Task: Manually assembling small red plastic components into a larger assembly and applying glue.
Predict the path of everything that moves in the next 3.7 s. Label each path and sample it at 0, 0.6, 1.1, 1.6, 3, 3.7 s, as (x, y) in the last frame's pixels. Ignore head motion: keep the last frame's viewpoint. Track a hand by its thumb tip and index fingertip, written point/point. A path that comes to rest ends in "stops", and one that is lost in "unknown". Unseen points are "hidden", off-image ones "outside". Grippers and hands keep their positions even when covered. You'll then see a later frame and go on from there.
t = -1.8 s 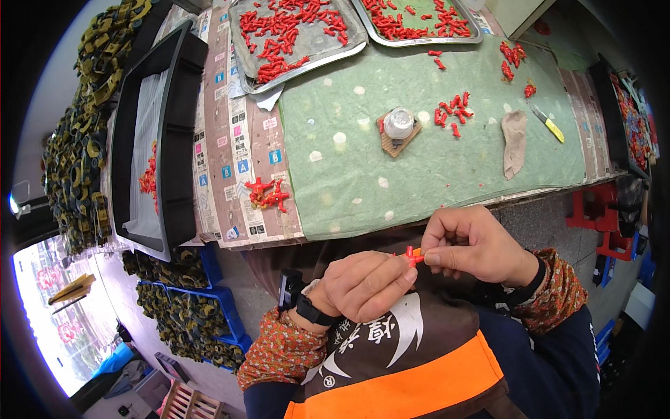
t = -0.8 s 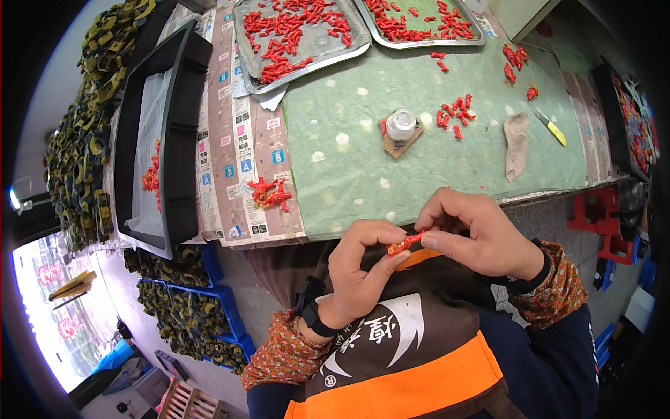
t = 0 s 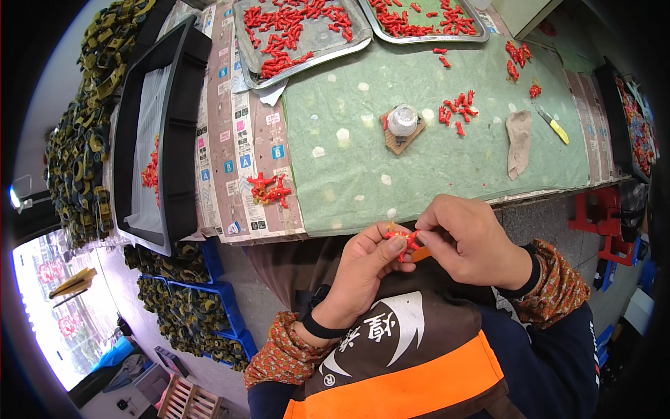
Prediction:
right hand: (427, 236)/(433, 230) (425, 237)/(433, 232) (423, 236)/(432, 233) (421, 236)/(430, 233) (430, 246)/(429, 234) (423, 251)/(420, 236)

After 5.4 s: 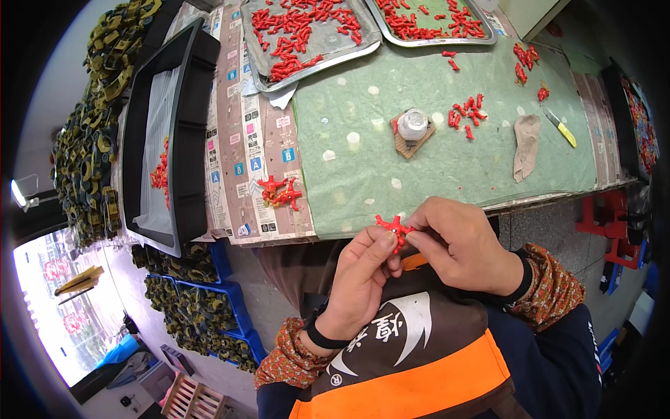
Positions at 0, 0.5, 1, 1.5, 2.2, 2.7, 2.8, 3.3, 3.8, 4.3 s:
red plastic toy figure with gold trim: (396, 229) (393, 233) (398, 262) (397, 261) (281, 188) (273, 174) stops
red plastic toy figure with gold trim: (520, 72) (520, 72) (520, 72) (520, 72) (520, 72) (520, 72) (520, 72) (527, 74) (446, 212) (412, 215)
left hand: (385, 234)/(391, 240) (396, 239)/(391, 236) (390, 257)/(394, 252) (390, 262)/(394, 255) (289, 201)/(271, 187) (267, 189)/(251, 172) (255, 197)/(240, 179) (379, 237)/(380, 225) (441, 220)/(441, 208) (408, 220)/(413, 208)
right hand: (414, 236)/(422, 228) (414, 244)/(421, 235) (410, 256)/(408, 248) (404, 252)/(410, 250) (462, 174)/(461, 173) (533, 100)/(533, 95) (544, 89)/(546, 87) (526, 82)/(531, 82) (459, 234)/(462, 211) (471, 100)/(476, 99)

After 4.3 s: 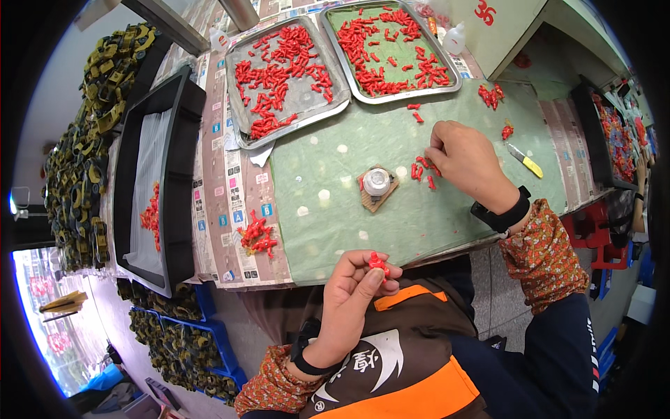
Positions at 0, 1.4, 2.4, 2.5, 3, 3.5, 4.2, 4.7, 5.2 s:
red plastic toy figure with gold trim: (378, 265) (367, 263) (357, 258) (356, 257) (358, 260) (358, 275) (361, 285) (366, 292) (368, 296)
small red plastic limb piece: (427, 162) (413, 189) (389, 176) (390, 179) (394, 205) (368, 275) (368, 286) (369, 292) (371, 295)
left hand: (375, 269)/(380, 257) (369, 270)/(374, 251) (363, 267)/(367, 247) (361, 266)/(366, 247) (355, 266)/(359, 249) (359, 284)/(348, 269) (362, 290)/(354, 280) (357, 293)/(358, 288) (358, 296)/(359, 293)
right hand: (434, 151)/(440, 149) (415, 190)/(416, 188) (401, 176)/(397, 171) (403, 179)/(398, 173) (408, 204)/(408, 199) (375, 274)/(377, 269) (375, 285)/(380, 281) (373, 292)/(379, 288) (373, 295)/(378, 287)

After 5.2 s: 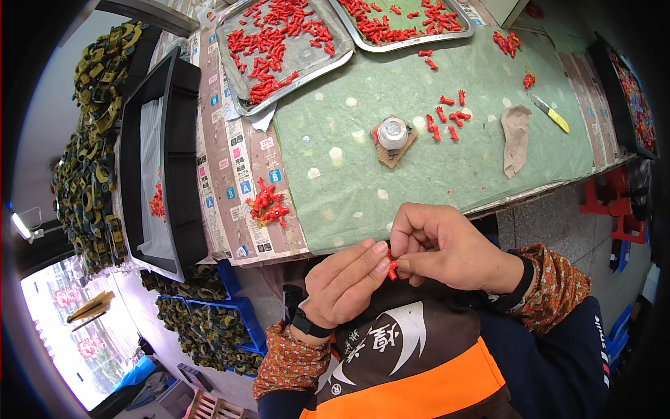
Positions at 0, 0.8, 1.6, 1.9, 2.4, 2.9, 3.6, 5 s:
red plastic toy figure with gold trim: (392, 265) (391, 268) (394, 272) (395, 272) (380, 248) (386, 251) (391, 246) (337, 223)
small red plastic limb piece: (395, 264) (396, 267) (397, 269) (398, 269) (390, 241) (396, 243) (401, 241) hidden
right hand: (397, 263)/(402, 254) (399, 263)/(404, 257) (402, 266)/(407, 261) (402, 266)/(408, 261) (407, 250)/(408, 236) (405, 249)/(405, 239) (416, 230)/(418, 219) (294, 57)/(295, 51)

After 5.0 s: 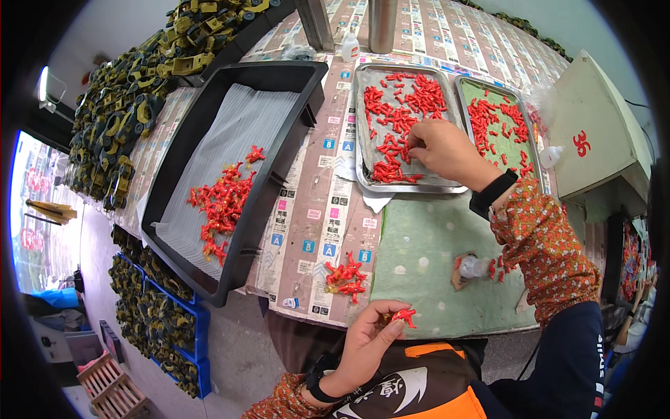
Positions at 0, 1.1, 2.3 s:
handful of small red plastic pieces: (404, 148) (394, 145) (426, 224)
right hand: (417, 152)/(419, 146) (408, 163)/(403, 155) (440, 231)/(442, 221)

